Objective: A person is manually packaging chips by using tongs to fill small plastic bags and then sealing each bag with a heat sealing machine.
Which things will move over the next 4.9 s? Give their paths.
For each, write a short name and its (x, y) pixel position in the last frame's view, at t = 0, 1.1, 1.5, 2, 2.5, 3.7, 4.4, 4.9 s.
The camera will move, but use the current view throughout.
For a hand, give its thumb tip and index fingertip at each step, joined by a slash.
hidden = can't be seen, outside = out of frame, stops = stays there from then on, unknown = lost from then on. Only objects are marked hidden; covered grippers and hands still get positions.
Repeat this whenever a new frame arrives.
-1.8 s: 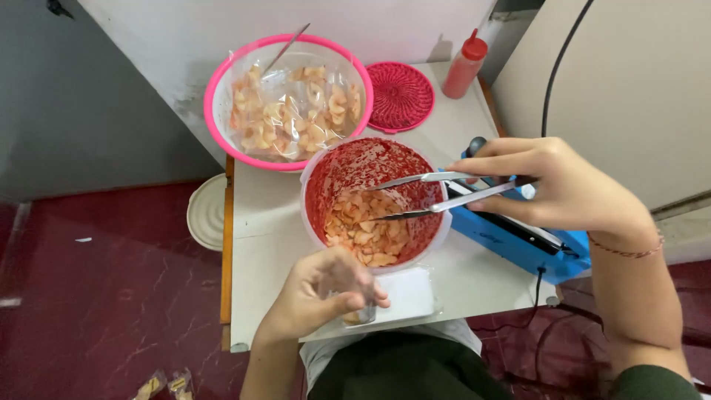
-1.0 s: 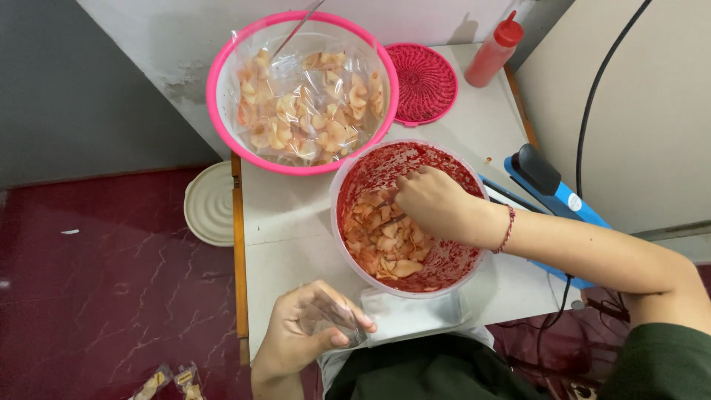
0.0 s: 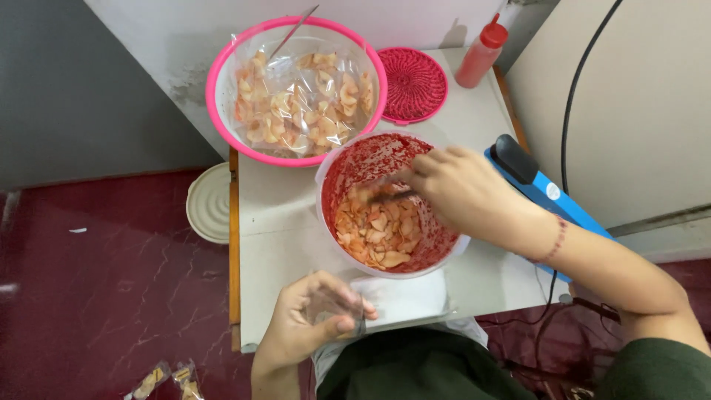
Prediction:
metal tongs: (402, 188) (566, 289) (557, 260) (468, 196) (390, 276) (411, 216) (402, 213) (401, 212)
small clear plastic bag: (342, 311) (420, 335) (413, 346) (375, 331) (428, 343) (366, 338) (359, 309) (362, 308)
pale yellow chip: (367, 194) (422, 306) (420, 360) (383, 352) hidden hidden hidden hidden
left hand: (354, 324)/(352, 304) (450, 350)/(445, 325) (438, 343)/(432, 322) (394, 336)/(393, 318) (434, 345)/(425, 347) (377, 351)/(382, 342) (370, 316)/(377, 314) (372, 318)/(375, 313)
right hand: (432, 189)/(395, 177) (608, 270)/(613, 284) (610, 266)/(600, 252) (498, 219)/(502, 177) (411, 308)/(402, 250) (448, 217)/(451, 222) (425, 223)/(433, 238) (416, 207)/(412, 208)

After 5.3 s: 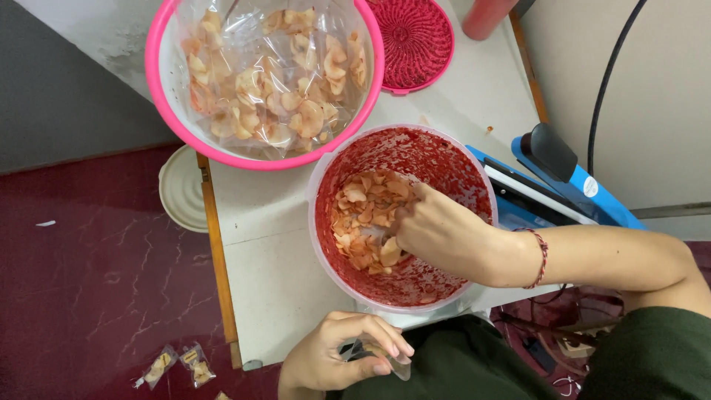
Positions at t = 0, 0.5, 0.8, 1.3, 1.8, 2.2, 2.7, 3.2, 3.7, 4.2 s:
metal tongs: (400, 213) (417, 215) (514, 221) (645, 300) (649, 325) (651, 341) (670, 328) (473, 227) (395, 203) (399, 192)
small clear plastic bag: (379, 354) (385, 369) (386, 373) (417, 372) (445, 350) (452, 345) (436, 377) (373, 376) (344, 365) (342, 352)
pale yellow chip: (390, 251) (366, 234) (389, 237) (453, 321) (479, 341) (480, 372) (428, 380) (359, 371) (328, 359) (329, 348)
left hand: (392, 366)/(398, 353) (405, 383)/(410, 365) (408, 386)/(405, 357) (449, 384)/(434, 341) (482, 369)/(458, 324) (488, 354)/(449, 339) (467, 378)/(454, 332) (379, 371)/(383, 333) (344, 364)/(356, 325) (345, 351)/(360, 319)
right hand: (413, 224)/(426, 243) (476, 206)/(427, 198) (583, 219)/(548, 204) outside outside outside outside (535, 219)/(486, 203) (427, 190)/(405, 185) (427, 181)/(427, 201)

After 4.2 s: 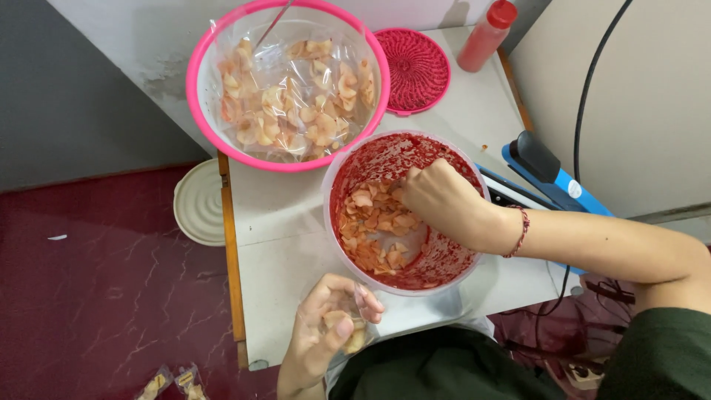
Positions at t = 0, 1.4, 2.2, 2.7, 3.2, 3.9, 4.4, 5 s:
metal tongs: (400, 197) (404, 200) (644, 141) (683, 181) (669, 328) (628, 336) (638, 295) (563, 166)
small clear plastic bag: (348, 322) (364, 345) (396, 357) (433, 368) (458, 358) (454, 362) (446, 368) (379, 325)
pale yellow chip: (336, 320) (353, 340) hidden hidden hidden hidden hidden hidden
pale orange chip: hidden hidden (458, 100) (461, 124) (495, 312) (480, 346) (442, 344) hidden
left hand: (350, 318)/(364, 296) (369, 339)/(379, 318) (412, 351)/(416, 318) (461, 363)/(459, 324) (496, 367)/(484, 316) (502, 376)/(489, 324) (455, 364)/(470, 330) (343, 298)/(380, 279)
right hand: (425, 187)/(425, 205) (424, 189)/(436, 214) (690, 184)/(682, 131) outside outside/(699, 294) (688, 353)/(624, 304) (682, 320)/(624, 250) (585, 202)/(572, 141)

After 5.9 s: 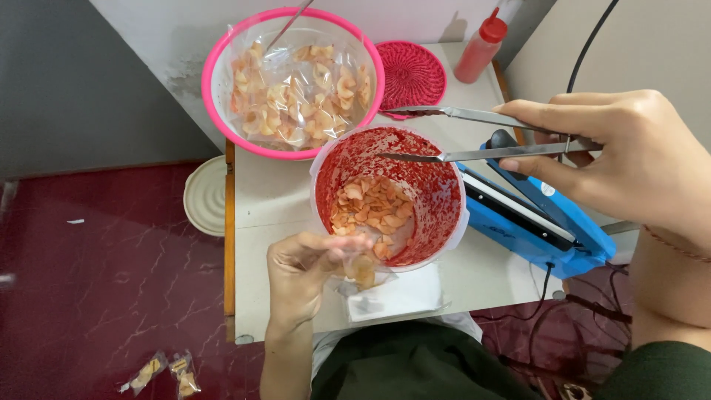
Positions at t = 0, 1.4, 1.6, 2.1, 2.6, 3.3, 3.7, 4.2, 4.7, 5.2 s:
metal tongs: (489, 134) (364, 186) (366, 189) (372, 184) (362, 191) (376, 187) (386, 183) (494, 160) (530, 219) (537, 223)
small clear plastic bag: (362, 276) (318, 273) (302, 262) (281, 257) (286, 243) (291, 244) (291, 246) (361, 276) (405, 322) (415, 331)
round pale chip: hidden hidden hidden hidden hidden hidden hidden (390, 185) (436, 257) (445, 267)
left hand: (338, 249)/(350, 241) (302, 252)/(293, 246) (277, 246)/(291, 233) (237, 233)/(255, 232) (280, 238)/(259, 214) (265, 240)/(251, 201) (261, 249)/(258, 201) (368, 311)/(350, 220) (405, 377)/(426, 267) (416, 379)/(433, 273)
right hand: (510, 167)/(501, 116) (400, 180)/(397, 188) (402, 183)/(392, 185) (401, 194)/(394, 182) (393, 192)/(388, 191) (401, 185)/(398, 188) (423, 185)/(396, 169) (534, 178)/(497, 135) (574, 221)/(519, 192) (590, 224)/(530, 188)

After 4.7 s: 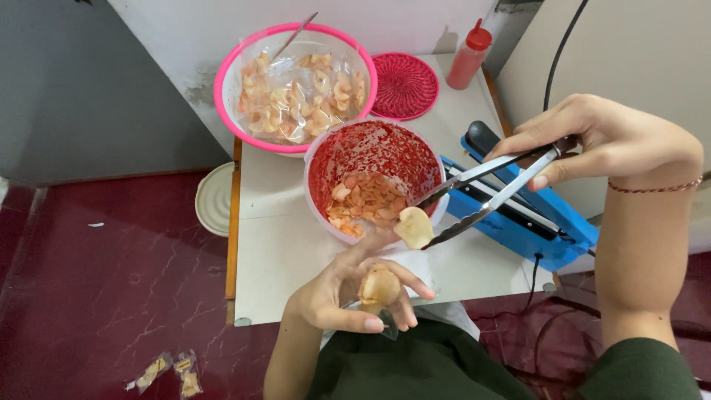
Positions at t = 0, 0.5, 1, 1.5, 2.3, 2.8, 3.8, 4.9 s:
metal tongs: (491, 184) (497, 189) (473, 146) (374, 190) (388, 211) stops
small clear plastic bag: (380, 278) (389, 287) (340, 251) (318, 237) (432, 257) (484, 260) (483, 241) (480, 226)
round pale chip: (413, 227) (421, 236) (329, 237) (305, 219) hidden hidden hidden hidden
left hand: (378, 327)/(400, 230) (390, 332)/(405, 234) (369, 271)/(339, 195) (285, 211)/(324, 191) (423, 229)/(430, 226) (494, 239)/(496, 231) (486, 215)/(476, 195) (480, 215)/(484, 193)
right hand: (532, 187)/(485, 166) (546, 191)/(495, 163) (514, 166)/(477, 134) (388, 206)/(390, 177) (453, 237)/(452, 243) (505, 246)/(501, 240) (503, 222)/(508, 211) (496, 200)/(495, 188)

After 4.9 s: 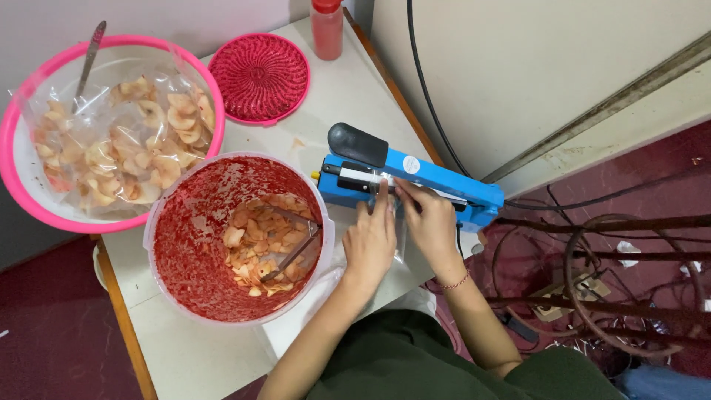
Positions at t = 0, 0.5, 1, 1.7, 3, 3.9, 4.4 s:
left hand: (389, 211)/(387, 183) (386, 210)/(384, 180) (385, 206)/(385, 180) (405, 217)/(384, 176) (401, 214)/(361, 186) (400, 214)/(368, 199) (402, 217)/(360, 197)
right hand: (400, 190)/(395, 177) (405, 197)/(396, 182) (417, 213)/(404, 188) (416, 210)/(410, 189) (393, 168)/(385, 156) (388, 171)/(382, 161) (387, 172)/(382, 161)

